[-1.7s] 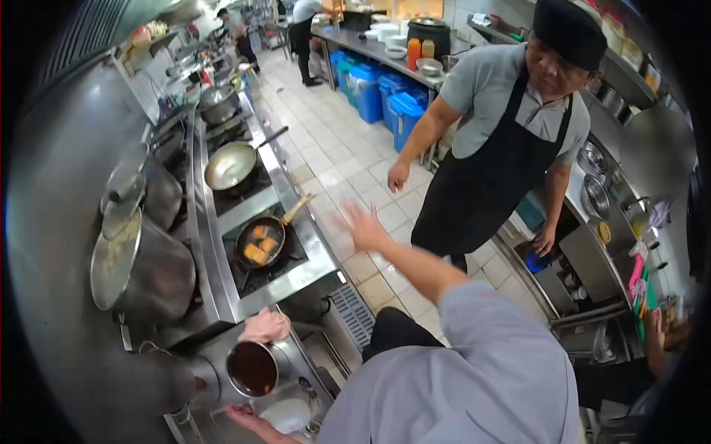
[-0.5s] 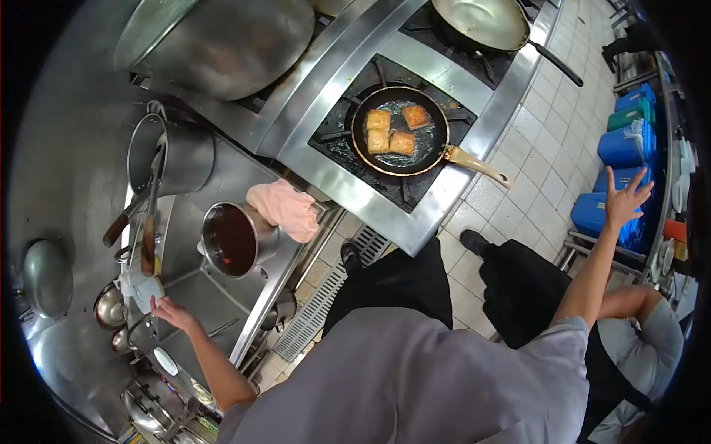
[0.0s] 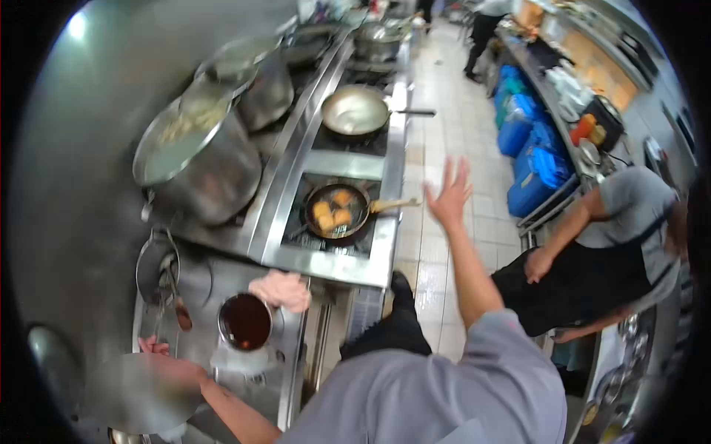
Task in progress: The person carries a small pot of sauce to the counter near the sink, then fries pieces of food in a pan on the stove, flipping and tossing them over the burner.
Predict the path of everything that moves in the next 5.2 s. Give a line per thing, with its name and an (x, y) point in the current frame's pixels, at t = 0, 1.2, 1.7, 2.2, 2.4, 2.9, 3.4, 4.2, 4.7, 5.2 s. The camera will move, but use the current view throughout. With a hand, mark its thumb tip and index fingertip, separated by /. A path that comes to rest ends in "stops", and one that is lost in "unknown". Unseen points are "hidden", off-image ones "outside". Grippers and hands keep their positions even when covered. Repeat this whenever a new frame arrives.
left hand: (164, 361)/(143, 339) (295, 389)/(250, 352) (351, 364)/(350, 354) outside outside outside outside (210, 425)/(209, 417) (195, 401)/(197, 389) (206, 404)/(209, 390)
right hand: (427, 184)/(451, 159) (387, 209)/(413, 171) (396, 235)/(399, 229) (399, 228)/(393, 218) (418, 237)/(414, 225) (401, 422)/(403, 417) (322, 431)/(322, 430) (384, 244)/(389, 232) (348, 269)/(355, 269) (364, 262)/(366, 264)

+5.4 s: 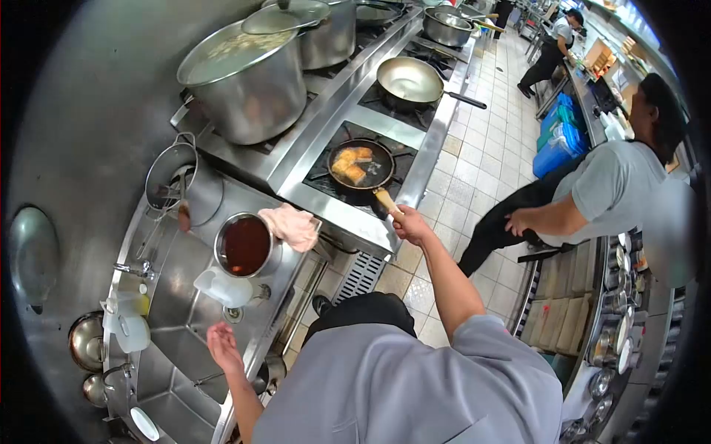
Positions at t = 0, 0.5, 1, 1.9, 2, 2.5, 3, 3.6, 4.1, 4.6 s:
left hand: (212, 334)/(218, 326) (331, 347)/(337, 344) (491, 397)/(508, 363) (495, 414)/(519, 385) (467, 365)/(471, 329) (342, 394)/(331, 399) (372, 324)/(377, 329) (420, 210)/(423, 210) (391, 348)/(383, 348) (371, 334)/(373, 330)
right hand: (391, 210)/(393, 213) (406, 206)/(407, 203) (466, 178)/(495, 143) (388, 236)/(406, 185) (391, 231)/(408, 184) (412, 189)/(426, 143) (444, 154)/(458, 113) (465, 236)/(474, 203) (445, 225)/(457, 171) (464, 212)/(469, 161)

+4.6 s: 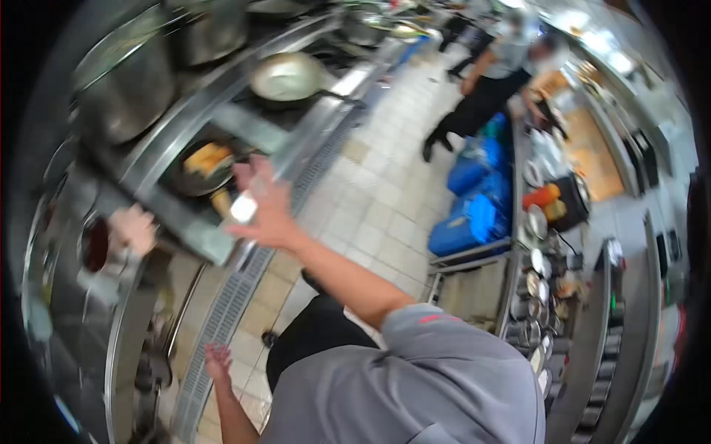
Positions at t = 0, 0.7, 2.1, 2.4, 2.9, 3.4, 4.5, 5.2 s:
pink cloth: (134, 229) (134, 229) (134, 229) (134, 229) (134, 229) (125, 216) (110, 199) (110, 199)
left hand: (206, 346)/(214, 342) (274, 197)/(274, 200) (336, 306)/(332, 310) (327, 296)/(328, 296) (262, 311)/(262, 307) (118, 314)/(118, 307) (316, 312)/(319, 314) (505, 216)/(509, 154)
right hand: (229, 232)/(247, 169) (400, 155)/(391, 141) (321, 152)/(297, 98) (321, 138)/(286, 97) (266, 226)/(274, 238) (123, 217)/(119, 211) (370, 290)/(365, 299) (415, 110)/(446, 99)

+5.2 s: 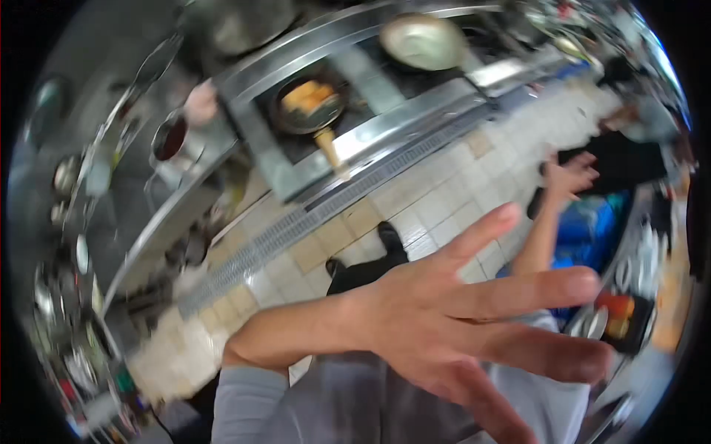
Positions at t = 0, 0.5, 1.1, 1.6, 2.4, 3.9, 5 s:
left hand: (507, 401)/(576, 356) (391, 259)/(393, 242) (294, 322)/(297, 322) (296, 296)/(298, 295) (335, 314)/(337, 315) (334, 351)/(335, 348) (326, 347)/(329, 346)
right hand: (544, 142)/(583, 149) (348, 148)/(343, 157) (332, 153)/(327, 160) (349, 139)/(345, 147) (349, 140)/(344, 147) (363, 166)/(363, 163) (358, 166)/(362, 165)

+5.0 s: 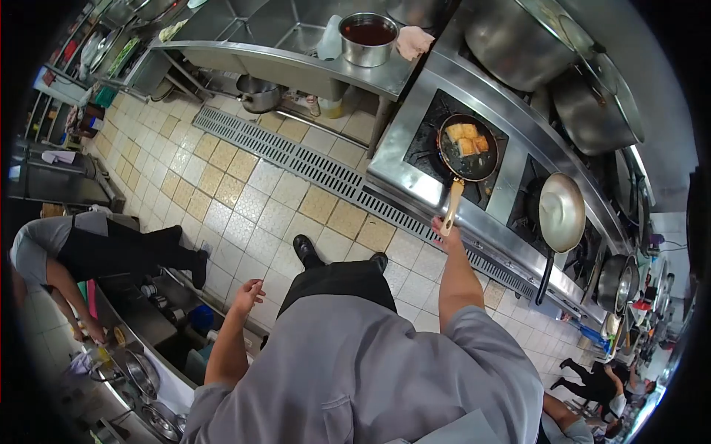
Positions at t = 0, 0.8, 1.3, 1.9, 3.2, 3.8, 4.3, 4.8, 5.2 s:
left hand: (261, 282)/(262, 282) (262, 181)/(265, 187) (264, 159)/(266, 165) (257, 181)/(245, 189) (323, 213)/(319, 222) (309, 289)/(310, 281) (402, 202)/(400, 207) (422, 218)/(424, 228) (346, 273)/(336, 274)
right hand: (435, 219)/(436, 220) (436, 190)/(427, 191) (428, 186)/(411, 178) (351, 254)/(347, 259) (418, 214)/(407, 209) (431, 326)/(430, 325) (417, 313)/(415, 313) (422, 341)/(420, 341) (423, 316)/(418, 316)

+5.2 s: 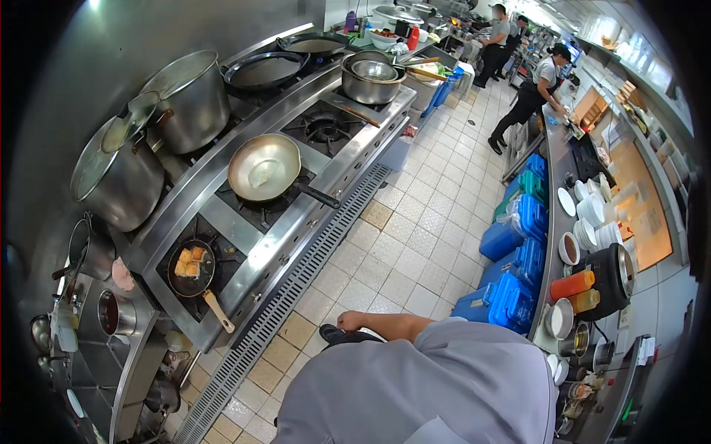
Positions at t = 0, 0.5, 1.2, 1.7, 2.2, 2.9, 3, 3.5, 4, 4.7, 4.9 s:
left hand: (291, 387)/(293, 394) (278, 394)/(281, 397) (272, 386)/(274, 384) (299, 420)/(302, 419) (324, 434)/(325, 431) (290, 436)/(291, 433) (298, 429)/(299, 426) (317, 436)/(317, 432) (300, 426)/(299, 421) (296, 423)/(295, 419) (294, 423)/(293, 417)
right hand: (339, 327)/(342, 329) (340, 317)/(353, 318) (367, 318)/(369, 322) (263, 326)/(266, 334) (211, 311)/(215, 313) (216, 299)/(219, 301) (221, 295)/(225, 298) (222, 298)/(223, 301) (229, 287)/(233, 290) (229, 280)/(231, 284) (223, 284)/(226, 289)

